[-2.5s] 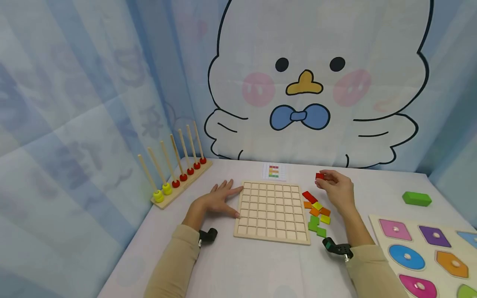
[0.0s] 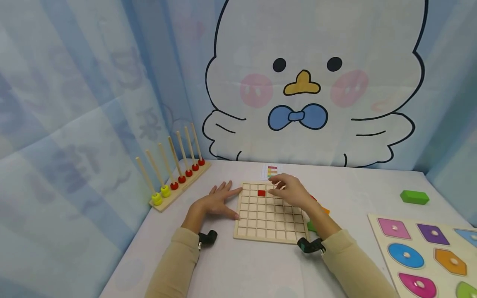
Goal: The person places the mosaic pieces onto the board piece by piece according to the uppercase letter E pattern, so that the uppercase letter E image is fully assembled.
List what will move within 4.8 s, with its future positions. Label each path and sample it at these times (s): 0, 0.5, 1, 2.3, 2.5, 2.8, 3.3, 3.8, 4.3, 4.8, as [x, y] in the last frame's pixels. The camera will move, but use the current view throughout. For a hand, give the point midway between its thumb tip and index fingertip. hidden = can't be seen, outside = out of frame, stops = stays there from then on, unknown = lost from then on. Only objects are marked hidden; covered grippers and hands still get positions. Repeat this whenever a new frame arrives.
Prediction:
red square mosaic tile: [306, 195] [306, 195] [306, 195] [306, 192] [306, 192] [309, 187] [304, 177] [293, 177] [281, 179] [274, 187]
right hand: [271, 185] [286, 178] [299, 179] [305, 191] [305, 190] [309, 183] [305, 175] [295, 176] [282, 179] [274, 186]

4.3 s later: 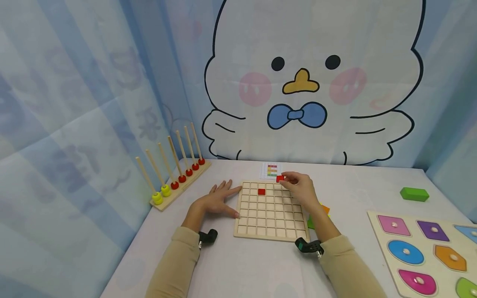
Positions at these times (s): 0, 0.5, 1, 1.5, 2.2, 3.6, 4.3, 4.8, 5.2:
red square mosaic tile: [280, 178] [274, 186] [270, 190] stops
red square mosaic tile: [312, 198] [312, 198] [312, 198] [312, 198] [312, 198] [312, 198] [311, 198] [311, 193] [302, 182]
right hand: [282, 177] [274, 184] [271, 188] [271, 190] [274, 188] [308, 188] [310, 196] [311, 189] [301, 181]

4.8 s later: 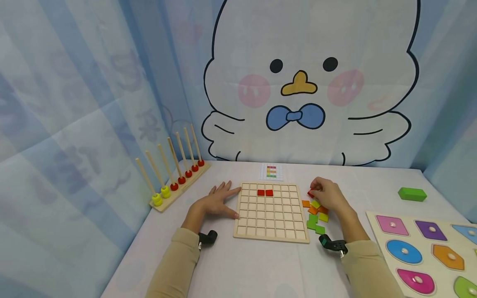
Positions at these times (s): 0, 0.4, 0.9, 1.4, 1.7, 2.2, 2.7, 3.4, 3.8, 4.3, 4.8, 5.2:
red square mosaic tile: [310, 194] [301, 182] [285, 185] [279, 189] [277, 191] stops
right hand: [310, 189] [300, 181] [285, 184] [278, 189] [277, 190] [276, 191] [275, 192] [274, 192] [275, 191] [287, 185] [296, 184] [304, 186]

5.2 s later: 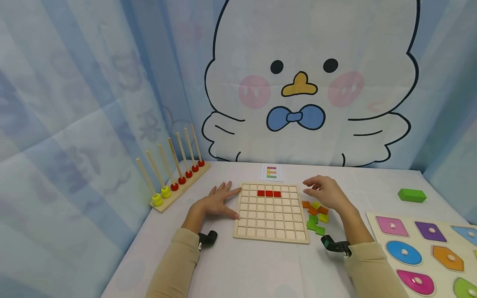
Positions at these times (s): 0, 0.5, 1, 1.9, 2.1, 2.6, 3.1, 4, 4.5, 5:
yellow square mosaic tile: [316, 205] [316, 205] [315, 203] [315, 200] [311, 197] [296, 188] [279, 188] [263, 199] stops
right hand: [304, 187] [313, 198] [314, 203] [314, 199] [311, 194] [298, 186] [282, 188] [264, 198] stops

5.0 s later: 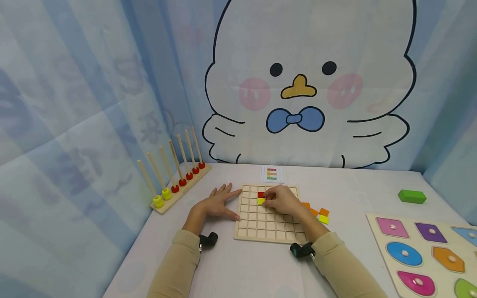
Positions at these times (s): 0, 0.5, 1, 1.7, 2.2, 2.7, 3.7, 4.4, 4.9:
orange square mosaic tile: [306, 205] [306, 205] [306, 205] [306, 205] [306, 206] [306, 201] [287, 191] [269, 200] [262, 207]
right hand: [264, 200] [275, 192] [293, 188] [303, 200] [304, 205] [305, 198] [289, 190] [269, 200] [263, 206]

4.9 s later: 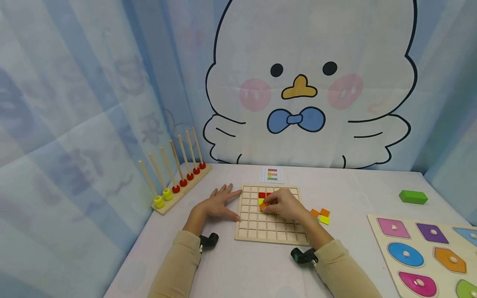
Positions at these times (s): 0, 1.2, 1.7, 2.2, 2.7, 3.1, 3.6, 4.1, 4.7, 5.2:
orange square mosaic tile: [315, 213] [315, 213] [315, 213] [315, 213] [315, 213] [314, 212] [313, 212] [312, 209] [301, 196] [293, 193]
right hand: [264, 206] [264, 207] [276, 195] [292, 190] [304, 196] [311, 208] [312, 212] [311, 208] [301, 194] [294, 192]

